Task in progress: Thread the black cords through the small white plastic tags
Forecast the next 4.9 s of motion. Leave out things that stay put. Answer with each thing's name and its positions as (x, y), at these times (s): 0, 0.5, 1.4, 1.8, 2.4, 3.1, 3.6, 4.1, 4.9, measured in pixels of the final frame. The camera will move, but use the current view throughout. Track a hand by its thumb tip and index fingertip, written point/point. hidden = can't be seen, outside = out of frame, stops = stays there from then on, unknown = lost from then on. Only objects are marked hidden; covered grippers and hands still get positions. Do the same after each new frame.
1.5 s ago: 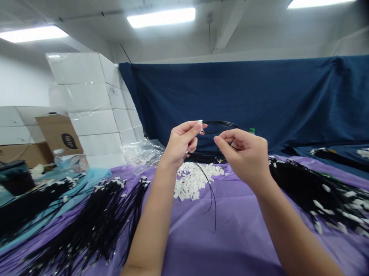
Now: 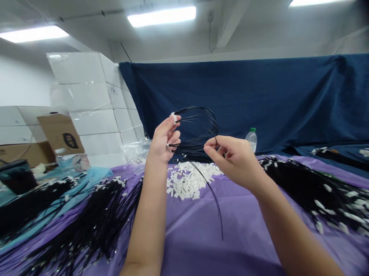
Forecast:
bundle of black cords: (213, 128) (210, 127) (209, 123) (199, 121) (193, 119) (227, 128) (227, 126) (227, 127) (225, 129)
small white plastic tag: (174, 117) (172, 116) (175, 116) (170, 117) (167, 118) (201, 123) (198, 125) (199, 126) (205, 126)
left hand: (175, 114)/(180, 118) (170, 114)/(179, 117) (173, 116)/(182, 117) (168, 116)/(177, 116) (165, 118)/(173, 118) (203, 124)/(206, 128) (201, 124)/(204, 128) (202, 124)/(205, 128) (207, 125)/(211, 131)
right hand: (208, 148)/(207, 152) (193, 165)/(191, 164) (194, 166)/(188, 165) (199, 164)/(187, 170) (241, 151)/(239, 146) (216, 152)/(212, 153) (220, 144)/(218, 150) (219, 144)/(219, 152) (216, 138)/(214, 147)

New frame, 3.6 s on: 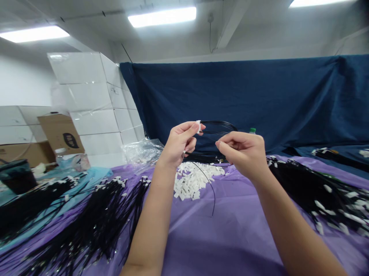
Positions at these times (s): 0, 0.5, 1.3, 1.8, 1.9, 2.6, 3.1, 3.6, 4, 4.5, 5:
bundle of black cords: (227, 126) (227, 127) (226, 130) (223, 129) (222, 127) (200, 125) (198, 128) (220, 132) (226, 126) (226, 125) (222, 128)
small white plastic tag: (198, 125) (200, 126) (205, 126) (203, 126) (199, 126) (174, 123) (172, 125) (190, 122) (196, 124) (195, 123) (203, 125)
left hand: (201, 124)/(205, 128) (202, 124)/(205, 128) (207, 125)/(211, 131) (205, 125)/(208, 131) (201, 124)/(205, 129) (173, 122)/(179, 123) (172, 122)/(175, 125) (192, 121)/(196, 126) (198, 123)/(202, 128) (197, 121)/(201, 127) (205, 124)/(208, 129)
right hand: (220, 144)/(218, 150) (219, 144)/(219, 152) (217, 139)/(215, 147) (213, 139)/(211, 144) (216, 137)/(212, 140) (197, 172)/(189, 171) (227, 135)/(220, 134) (236, 129)/(231, 128) (214, 141)/(213, 145) (216, 143)/(214, 147) (215, 140)/(215, 147)

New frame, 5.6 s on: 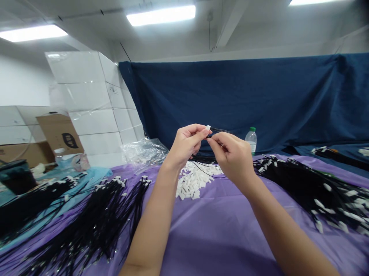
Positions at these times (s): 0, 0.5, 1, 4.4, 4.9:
bundle of black cords: (219, 131) (209, 155) (200, 140) hidden hidden
small white plastic tag: (208, 128) (222, 132) (241, 127) hidden hidden
bundle of black cords: hidden hidden hidden (132, 193) (133, 179)
left hand: (210, 128)/(212, 134) (211, 134)/(209, 140) (168, 127)/(168, 131) unknown
right hand: (213, 140)/(213, 148) (220, 136)/(222, 139) (238, 121)/(232, 129) (144, 176)/(147, 172) (144, 159)/(145, 156)

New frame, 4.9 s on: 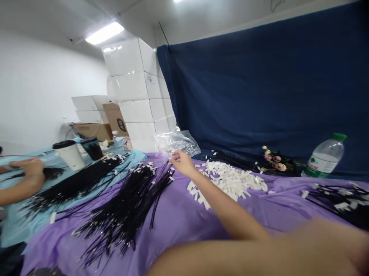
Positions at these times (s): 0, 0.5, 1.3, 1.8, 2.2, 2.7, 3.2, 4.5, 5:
bundle of black cords: (157, 181) (201, 184) (337, 265) (285, 262) (305, 264) outside outside outside outside
small white plastic tag: hidden hidden hidden hidden (265, 223) (290, 242) (285, 238) (274, 226) (276, 230)
right hand: (169, 161)/(171, 156) (279, 131)/(267, 126) (283, 226)/(266, 221) (241, 223)/(239, 220) (269, 228)/(262, 224) (293, 246)/(288, 238) (295, 243)/(283, 228) outside (285, 253)/(290, 263)

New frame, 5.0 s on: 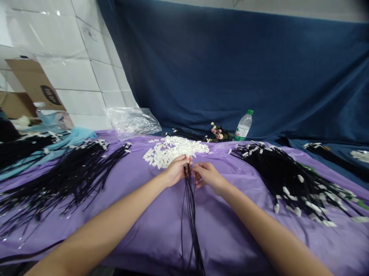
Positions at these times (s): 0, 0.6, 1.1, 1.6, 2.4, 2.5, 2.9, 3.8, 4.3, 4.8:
bundle of black cords: (190, 211) (188, 211) (185, 212) stops
left hand: (191, 158)/(191, 160) (191, 163)/(191, 163) (189, 162)/(190, 166) stops
right hand: (191, 168)/(193, 172) (206, 149)/(205, 155) (228, 139)/(220, 142) (199, 159)/(198, 162) (200, 160)/(197, 160) (200, 160)/(197, 160) (197, 162)/(195, 163) (186, 175)/(183, 178) (187, 179)/(184, 179) (184, 179)/(181, 180)

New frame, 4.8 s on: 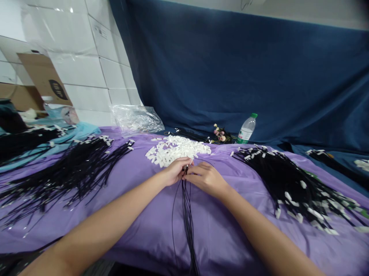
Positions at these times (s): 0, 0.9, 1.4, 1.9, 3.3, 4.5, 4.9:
right hand: (188, 178)/(185, 179) (212, 150)/(211, 153) (227, 144)/(224, 146) (200, 161)/(198, 162) (200, 160)/(199, 165) (192, 173)/(190, 177) (199, 160)/(199, 161)

